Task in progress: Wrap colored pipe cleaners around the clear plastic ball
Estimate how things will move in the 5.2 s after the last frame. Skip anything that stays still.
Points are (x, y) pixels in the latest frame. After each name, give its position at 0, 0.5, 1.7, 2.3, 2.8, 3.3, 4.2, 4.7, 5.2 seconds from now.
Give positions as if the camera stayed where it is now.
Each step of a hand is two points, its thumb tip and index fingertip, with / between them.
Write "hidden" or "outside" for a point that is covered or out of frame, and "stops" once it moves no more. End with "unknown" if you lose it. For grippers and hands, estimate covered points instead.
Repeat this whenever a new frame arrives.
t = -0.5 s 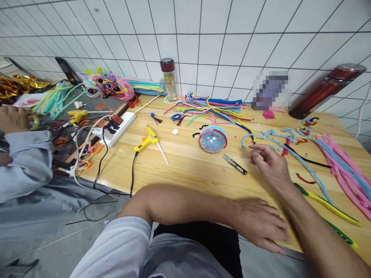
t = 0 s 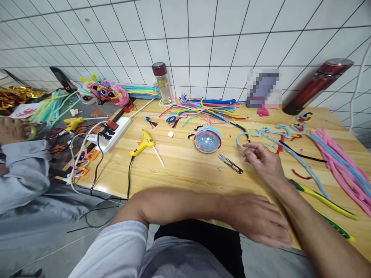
clear plastic ball with blue and red pipe cleaners: (208, 140) (209, 140) (211, 139) (207, 136) (208, 135) (209, 137) (209, 131) stops
short yellow pipe cleaner: (248, 137) (248, 137) (248, 137) (248, 137) (240, 133) (233, 129) (224, 144) (225, 147) (225, 149)
left hand: (289, 247)/(281, 238) (214, 150)/(209, 125) (216, 149)/(208, 127) (212, 146)/(203, 125) (214, 145)/(204, 124) (216, 147)/(206, 125) (219, 148)/(221, 145) (216, 147)/(216, 151) (221, 149)/(217, 155)
right hand: (247, 152)/(242, 147) (245, 152)/(241, 146) (220, 154)/(221, 132) (220, 139)/(218, 137) (228, 137)/(225, 138) (233, 133)/(232, 134) (223, 146)/(225, 147) (226, 153)/(229, 149) (231, 151)/(231, 152)

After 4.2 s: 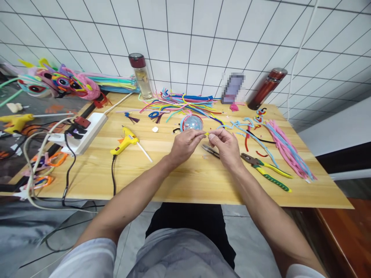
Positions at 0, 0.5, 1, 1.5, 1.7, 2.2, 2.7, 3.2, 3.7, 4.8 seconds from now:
left hand: (204, 137)/(205, 135) (201, 137)/(201, 141) (205, 138)/(202, 144) (208, 140)/(205, 145) (210, 141)/(207, 145) (211, 141)/(208, 144) (210, 141)/(206, 145) (214, 143)/(206, 141) (210, 138)/(204, 143) (203, 133)/(204, 144)
right hand: (208, 135)/(209, 136) (210, 141)/(212, 138) (213, 139)/(214, 140) (215, 138)/(214, 138) (215, 138)/(214, 139) (216, 137)/(214, 140) (214, 137)/(212, 140) (216, 137)/(215, 140) (217, 137)/(214, 136) (218, 136)/(218, 139)

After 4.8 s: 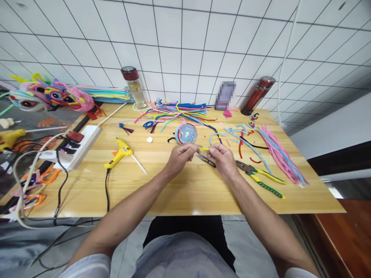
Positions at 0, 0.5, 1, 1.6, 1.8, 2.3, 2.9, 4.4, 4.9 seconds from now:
clear plastic ball with blue and red pipe cleaners: (187, 134) (185, 135) (189, 140) (188, 139) (189, 141) (190, 141) (191, 142) stops
short yellow pipe cleaner: (204, 149) (222, 124) hidden hidden hidden hidden hidden hidden hidden
black thread snips: (206, 159) (206, 159) (206, 159) (205, 158) (211, 157) (220, 142) (224, 150) stops
left hand: (195, 145)/(197, 155) (189, 139)/(178, 124) (193, 150)/(184, 130) (192, 148)/(183, 129) (194, 151)/(185, 130) (196, 152)/(186, 130) (196, 153)/(187, 131) stops
right hand: (210, 147)/(210, 149) (225, 124)/(223, 126) (194, 146)/(193, 133) (207, 161)/(206, 157) (214, 158)/(212, 157) (219, 145)/(220, 144) (197, 145)/(196, 136) (198, 147)/(198, 137) (200, 148)/(198, 137)

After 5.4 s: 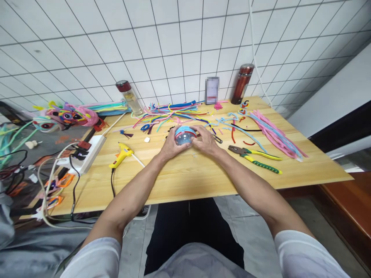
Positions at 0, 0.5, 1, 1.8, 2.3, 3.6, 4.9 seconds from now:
clear plastic ball with blue and red pipe cleaners: (185, 136) (187, 136) (186, 136) (185, 136) (185, 135) (185, 135) (178, 131)
left hand: (190, 145)/(181, 126) (192, 145)/(183, 127) (192, 145)/(182, 127) (192, 145)/(183, 127) (192, 144)/(181, 127) (192, 143)/(182, 127) (185, 135)/(173, 126)
right hand: (191, 139)/(187, 129) (194, 140)/(189, 129) (193, 139)/(189, 129) (193, 139)/(191, 125) (193, 138)/(194, 139) (194, 138)/(195, 139) (204, 134)/(202, 132)

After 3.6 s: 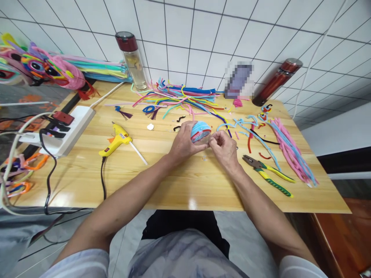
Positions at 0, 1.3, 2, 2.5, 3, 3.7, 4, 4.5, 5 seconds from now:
clear plastic ball with blue and red pipe cleaners: (201, 133) (193, 126) (199, 132) (200, 135) (200, 135) (199, 134) (201, 138) (200, 136) (198, 135)
left hand: (206, 144)/(199, 122) (201, 133)/(186, 117) (206, 144)/(194, 119) (207, 149)/(196, 122) (206, 148)/(196, 125) (205, 146)/(196, 124) (206, 148)/(197, 125) (206, 147)/(195, 124) (204, 144)/(193, 123)
right hand: (211, 139)/(212, 141) (228, 139)/(225, 136) (341, 143)/(347, 136) (221, 129)/(221, 124) (218, 136)/(217, 125) (229, 136)/(223, 139) (231, 136)/(226, 140) (231, 135)/(224, 137) (223, 131)/(218, 128)

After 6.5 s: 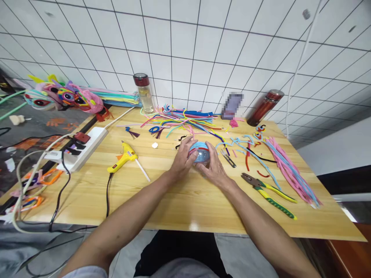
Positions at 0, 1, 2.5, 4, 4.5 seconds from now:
left hand: (197, 152)/(197, 141) (203, 158)/(198, 142) (201, 155)/(192, 141) (201, 154)/(192, 141) (203, 157)/(193, 140)
right hand: (196, 164)/(206, 141) (194, 164)/(207, 141) (240, 125)/(235, 128) (233, 123)/(230, 121) (217, 139)/(214, 137)

